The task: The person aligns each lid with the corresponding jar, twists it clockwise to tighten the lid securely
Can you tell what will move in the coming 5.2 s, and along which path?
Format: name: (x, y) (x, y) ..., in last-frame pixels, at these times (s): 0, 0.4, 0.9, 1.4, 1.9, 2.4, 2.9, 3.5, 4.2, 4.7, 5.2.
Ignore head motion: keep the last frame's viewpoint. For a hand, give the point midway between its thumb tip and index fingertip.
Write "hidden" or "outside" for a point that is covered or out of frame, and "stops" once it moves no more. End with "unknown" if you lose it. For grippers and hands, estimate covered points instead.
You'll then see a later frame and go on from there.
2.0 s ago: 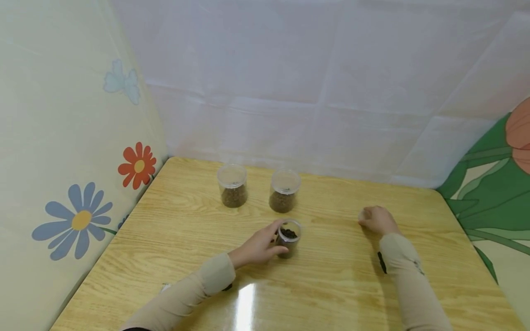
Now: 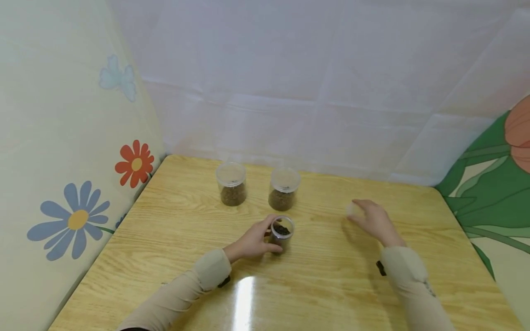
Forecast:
small translucent plastic lid: (352, 211) (347, 212) (345, 213) (339, 213) (336, 215) (329, 218) (324, 222) (319, 224) (310, 226) (303, 226) (299, 226)
right hand: (355, 210) (350, 211) (347, 213) (342, 214) (339, 215) (331, 219) (323, 222) (316, 224) (308, 226) (301, 227) (298, 228)

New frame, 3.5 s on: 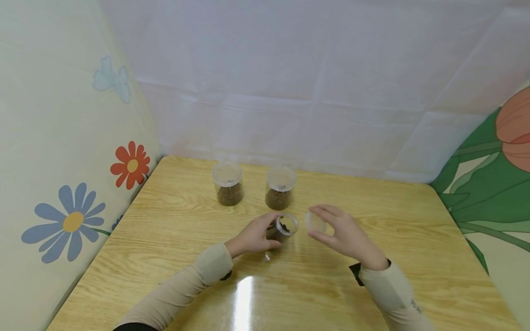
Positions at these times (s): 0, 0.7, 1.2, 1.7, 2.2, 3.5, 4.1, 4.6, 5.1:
small translucent plastic lid: (315, 222) (306, 224) (300, 224) stops
right hand: (312, 222) (304, 224) (298, 225) stops

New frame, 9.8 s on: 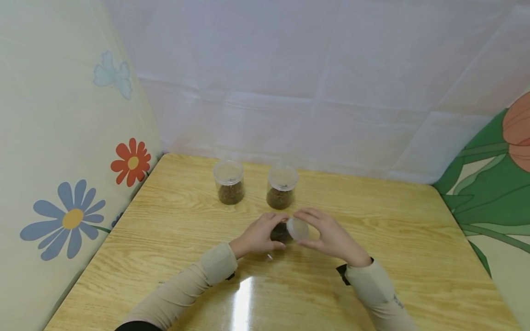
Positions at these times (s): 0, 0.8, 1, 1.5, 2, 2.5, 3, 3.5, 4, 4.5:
small clear jar with dark contents: (283, 231) (283, 231) (283, 231) (284, 231) (284, 232) (285, 228) (282, 228) (286, 230) (293, 227) (303, 220)
small translucent plastic lid: (297, 227) (298, 228) (298, 228) (299, 227) (298, 227) (293, 223) (287, 222) (288, 224) (296, 221) (306, 214)
left hand: (290, 235) (290, 234) (291, 234) (291, 234) (290, 234) (288, 232) (287, 231) (291, 233) (297, 231) (307, 224)
right hand: (299, 231) (298, 231) (298, 232) (297, 229) (300, 230) (330, 218) (349, 219) (360, 218) (363, 218) (365, 218)

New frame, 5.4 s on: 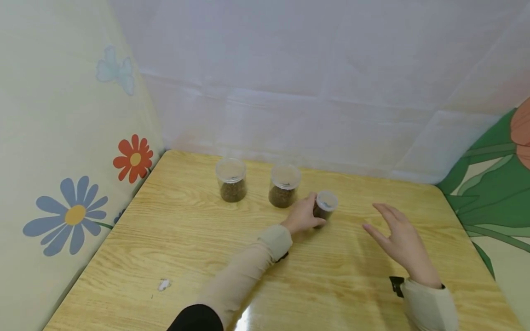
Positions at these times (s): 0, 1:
small clear jar with dark contents: (324, 207) (335, 194)
small translucent plastic lid: (327, 200) (339, 187)
left hand: (327, 210) (337, 200)

